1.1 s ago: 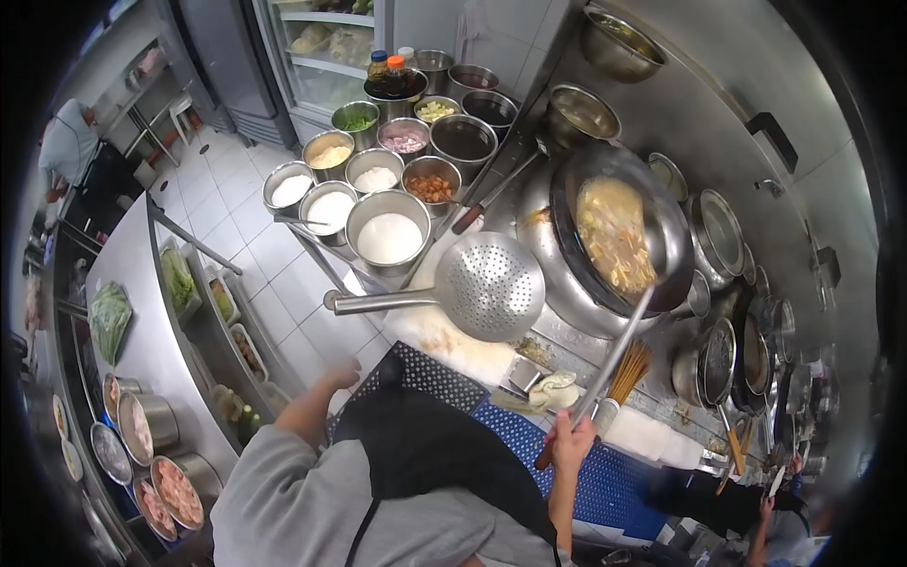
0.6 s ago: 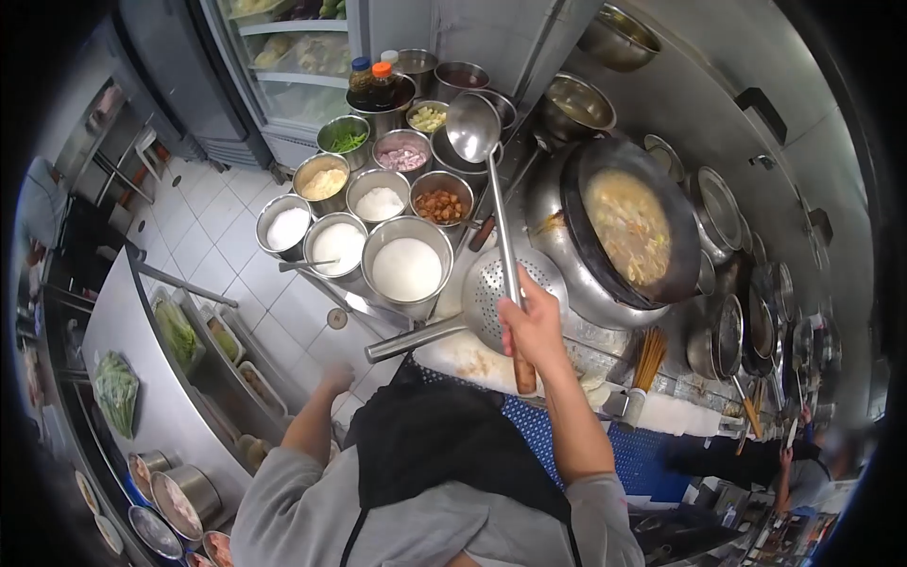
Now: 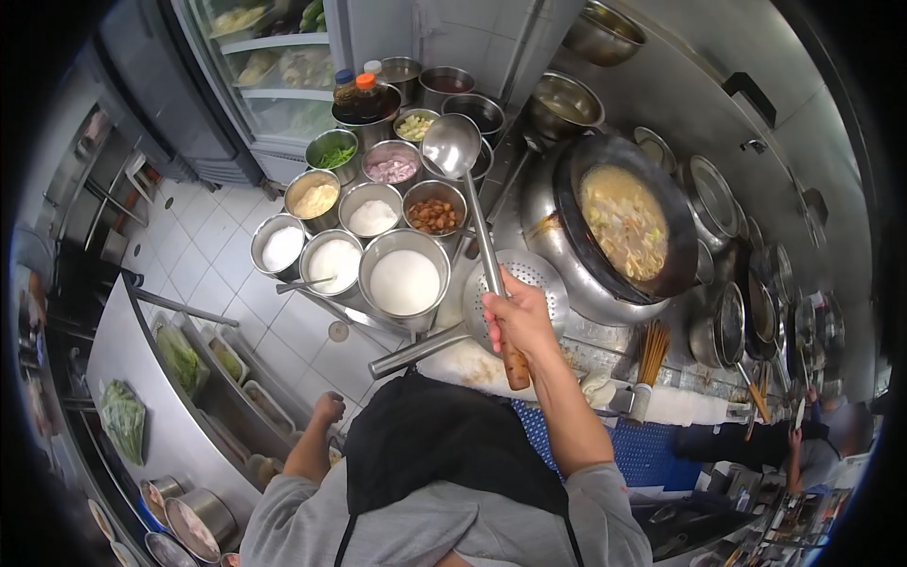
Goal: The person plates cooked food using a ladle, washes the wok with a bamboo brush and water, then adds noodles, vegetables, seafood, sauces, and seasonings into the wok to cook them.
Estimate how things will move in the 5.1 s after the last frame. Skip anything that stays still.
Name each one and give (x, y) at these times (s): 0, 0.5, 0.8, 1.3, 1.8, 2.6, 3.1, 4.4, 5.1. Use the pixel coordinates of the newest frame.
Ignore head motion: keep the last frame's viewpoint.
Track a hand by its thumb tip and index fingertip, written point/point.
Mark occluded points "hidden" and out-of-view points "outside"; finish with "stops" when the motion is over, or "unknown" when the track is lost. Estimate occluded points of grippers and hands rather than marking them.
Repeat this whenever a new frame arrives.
long steel ladle with wooden handle: (479, 227) (502, 231) (641, 258) (665, 281) (670, 290) (679, 284) (717, 288) (736, 220) (746, 250)
left hand: (342, 406)/(342, 400) (350, 387)/(350, 380) (351, 394)/(353, 388) (396, 409)/(395, 401) (416, 418)/(415, 409) (410, 425)/(409, 416) (413, 405)/(413, 395) (366, 443)/(361, 429) (328, 445)/(329, 446)
right hand: (486, 298)/(491, 263) (528, 307)/(515, 283) (641, 324)/(642, 304) (666, 327)/(664, 309) (670, 338)/(667, 324) (671, 324)/(674, 299) (711, 338)/(722, 315) (728, 256)/(734, 244) (745, 269)/(743, 271)

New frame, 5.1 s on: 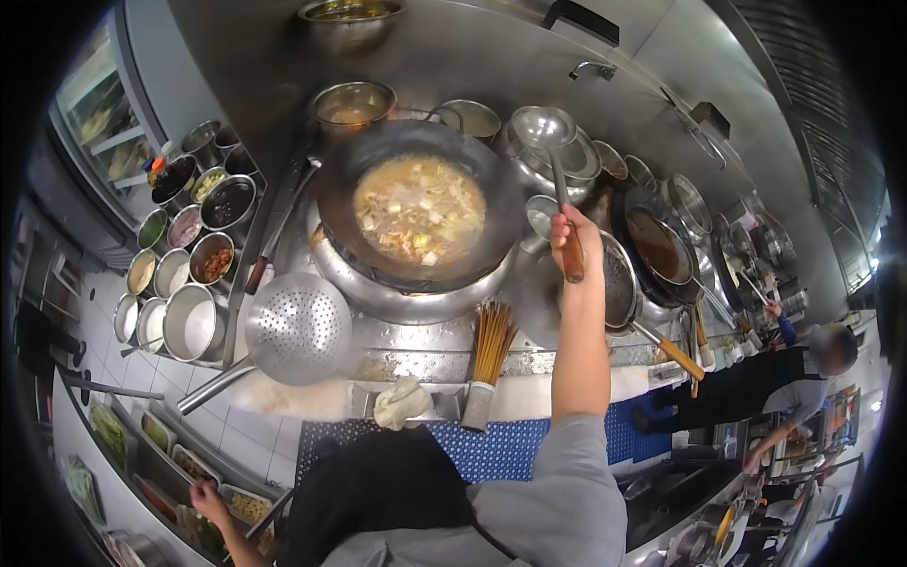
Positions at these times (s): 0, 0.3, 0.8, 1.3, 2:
long steel ladle with wooden handle: (558, 180) (444, 244) (210, 388) (214, 388) (215, 399)
left hand: (203, 483)/(205, 484) (142, 402)/(137, 390) (194, 364)/(157, 337) (197, 362)/(162, 330) (196, 345)/(176, 314)
right hand: (566, 204)/(564, 208) (497, 288)/(456, 279) (255, 448)/(248, 418) (268, 459)/(254, 416) (248, 455)/(246, 437)

